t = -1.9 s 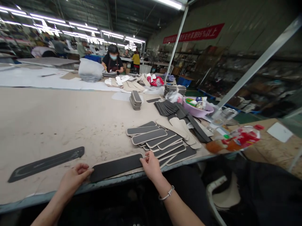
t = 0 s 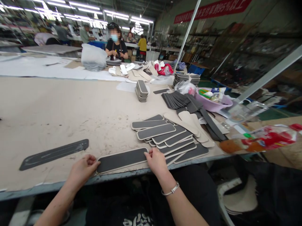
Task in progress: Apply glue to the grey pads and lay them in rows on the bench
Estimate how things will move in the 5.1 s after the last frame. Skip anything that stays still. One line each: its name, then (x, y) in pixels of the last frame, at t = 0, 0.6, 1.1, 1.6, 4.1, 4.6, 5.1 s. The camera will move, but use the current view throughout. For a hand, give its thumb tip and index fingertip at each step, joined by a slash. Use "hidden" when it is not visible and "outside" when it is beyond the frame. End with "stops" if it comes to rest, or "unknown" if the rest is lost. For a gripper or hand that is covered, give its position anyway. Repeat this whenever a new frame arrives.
dark grey pad: (123, 160) (123, 161) (122, 160) (122, 160) (154, 123) stops
beige backing piece: (123, 161) (122, 163) (122, 161) (122, 161) (154, 124) stops
dark grey pad: (56, 154) (56, 154) (56, 154) (56, 154) (56, 154) (56, 154) (52, 159)
beige backing piece: hidden hidden hidden hidden (192, 118) (189, 122) (186, 115)
left hand: (99, 162)/(94, 163) (98, 163)/(97, 161) (98, 163)/(99, 160) (97, 165)/(104, 159) unknown
right hand: (147, 153)/(149, 154) (147, 154)/(149, 156) (147, 153)/(148, 155) (149, 153)/(148, 155) (174, 115)/(176, 109) (188, 131)/(185, 134) (191, 127)/(187, 120)

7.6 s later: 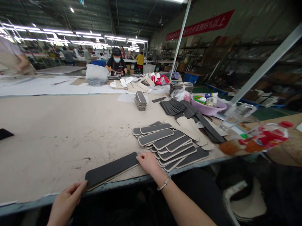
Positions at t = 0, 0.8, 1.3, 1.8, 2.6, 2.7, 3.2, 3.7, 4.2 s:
left hand: (86, 182)/(83, 192) (89, 187)/(86, 195) (90, 184)/(85, 193) (91, 184)/(85, 194) (88, 189)/(94, 184) (88, 189)/(93, 184) (88, 188)/(92, 182) (88, 186)/(92, 180) (83, 190)/(87, 182)
right hand: (138, 157)/(138, 162) (138, 161)/(140, 166) (138, 159)/(139, 164) (138, 159)/(139, 164) (139, 160)/(141, 165) (138, 160)/(140, 165) (113, 177)/(115, 161) (125, 176)/(128, 157) (127, 177)/(129, 159)

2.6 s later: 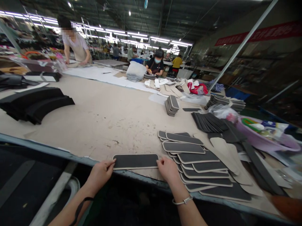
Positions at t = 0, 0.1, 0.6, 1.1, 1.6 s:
right hand: (158, 160)/(159, 166) (159, 160)/(159, 165) (137, 164)/(140, 151) (145, 168)/(150, 152) (145, 170)/(150, 154)

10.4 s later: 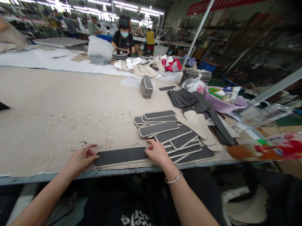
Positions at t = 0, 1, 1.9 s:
beige backing piece: (121, 157) (112, 162) (118, 164)
left hand: (99, 155)/(97, 146) (97, 158)/(96, 149) (98, 155)/(98, 155)
right hand: (148, 150)/(145, 141) (147, 152)/(145, 141) (113, 167)/(120, 148)

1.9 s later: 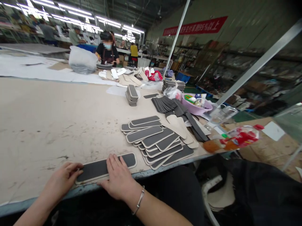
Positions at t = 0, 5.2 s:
dark grey pad: (105, 168) (145, 126)
beige backing piece: (105, 169) (145, 127)
right hand: (100, 180)/(107, 158) (119, 171)/(118, 163)

